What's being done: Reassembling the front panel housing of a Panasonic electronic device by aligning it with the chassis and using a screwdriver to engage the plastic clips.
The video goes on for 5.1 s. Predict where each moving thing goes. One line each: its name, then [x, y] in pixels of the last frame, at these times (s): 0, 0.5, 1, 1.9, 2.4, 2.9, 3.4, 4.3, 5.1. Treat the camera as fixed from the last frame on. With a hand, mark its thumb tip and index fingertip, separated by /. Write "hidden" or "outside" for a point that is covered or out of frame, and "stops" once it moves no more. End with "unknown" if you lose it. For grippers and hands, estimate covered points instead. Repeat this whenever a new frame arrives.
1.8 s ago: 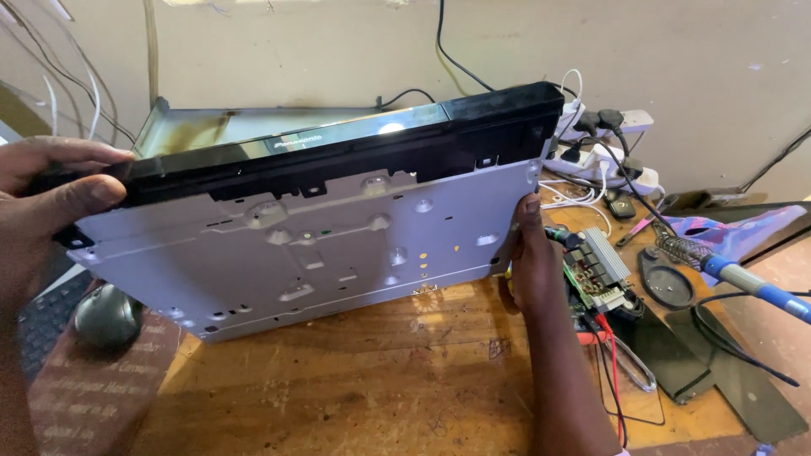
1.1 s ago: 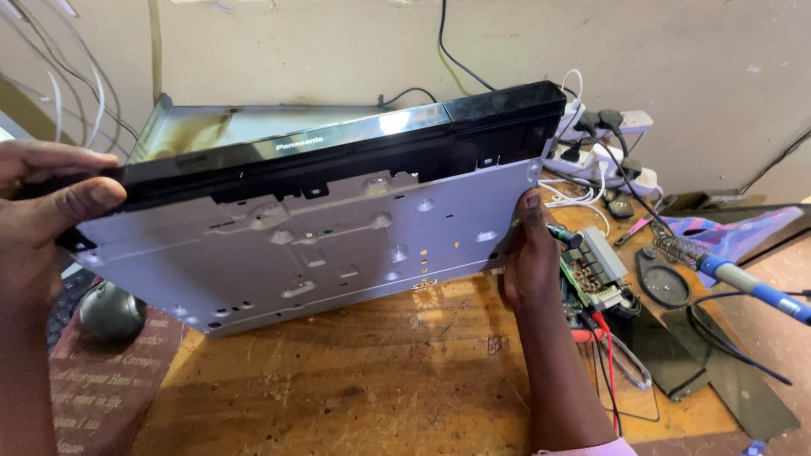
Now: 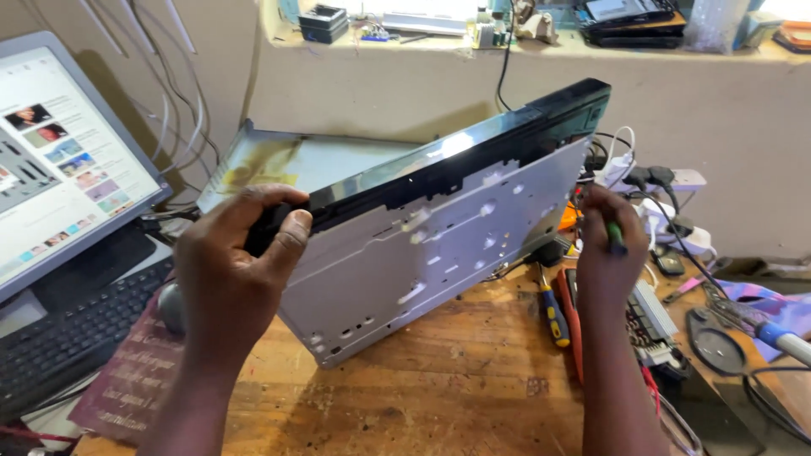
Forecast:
Panasonic DVD player with black front panel: [431, 222] [424, 222] [430, 209] [440, 212] [439, 202] [436, 203] [433, 203] [431, 220] [427, 231]
green and black precision screwdriver: [612, 232] [503, 305] [418, 273] [368, 316] [403, 298] [386, 318] [415, 339] [426, 298] [514, 290]
left hand: [299, 216]/[304, 203] [278, 227]/[302, 203] [289, 226]/[306, 193] [327, 228]/[306, 222] [330, 234]/[302, 227] [305, 254]/[290, 224] [305, 253]/[286, 220] [308, 254]/[287, 224] [301, 245]/[291, 232]
right hand: [587, 215]/[583, 197] [458, 281]/[434, 292] [373, 251]/[364, 234] [349, 280]/[343, 265] [362, 257]/[357, 257] [363, 269]/[357, 263] [380, 287]/[376, 269] [388, 268]/[377, 262] [459, 260]/[448, 245]

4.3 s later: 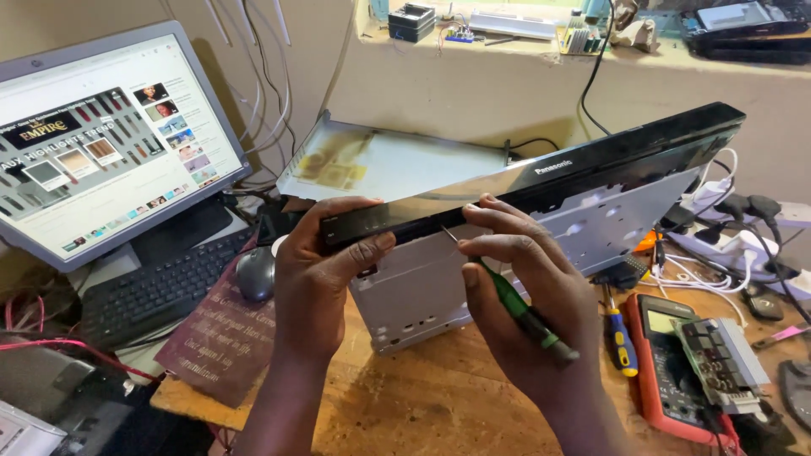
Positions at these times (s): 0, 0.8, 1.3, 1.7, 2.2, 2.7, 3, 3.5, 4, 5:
Panasonic DVD player with black front panel: [520, 223] [509, 233] [507, 241] [497, 240] [513, 238] [538, 291] [544, 308] [537, 315] [531, 317] [530, 324]
green and black precision screwdriver: [511, 299] [606, 304] [461, 203] [476, 217] [516, 276] [574, 327] [588, 358] [592, 359] [592, 352] [598, 360]
left hand: [390, 241]/[373, 211] [385, 232]/[377, 219] [389, 234]/[383, 226] [389, 265]/[382, 226] [410, 293]/[398, 264] [448, 387]/[443, 364] [448, 410]/[451, 387] [452, 414]/[451, 384] [444, 416]/[444, 383] [444, 416]/[448, 389]
right hand: [474, 264]/[464, 257] [548, 266]/[537, 250] [424, 217]/[402, 193] [429, 224]/[431, 215] [451, 265]/[460, 250] [531, 349]/[521, 335] [538, 372]/[530, 355] [549, 385]/[536, 370] [553, 376]/[539, 366] [568, 393]/[546, 376]

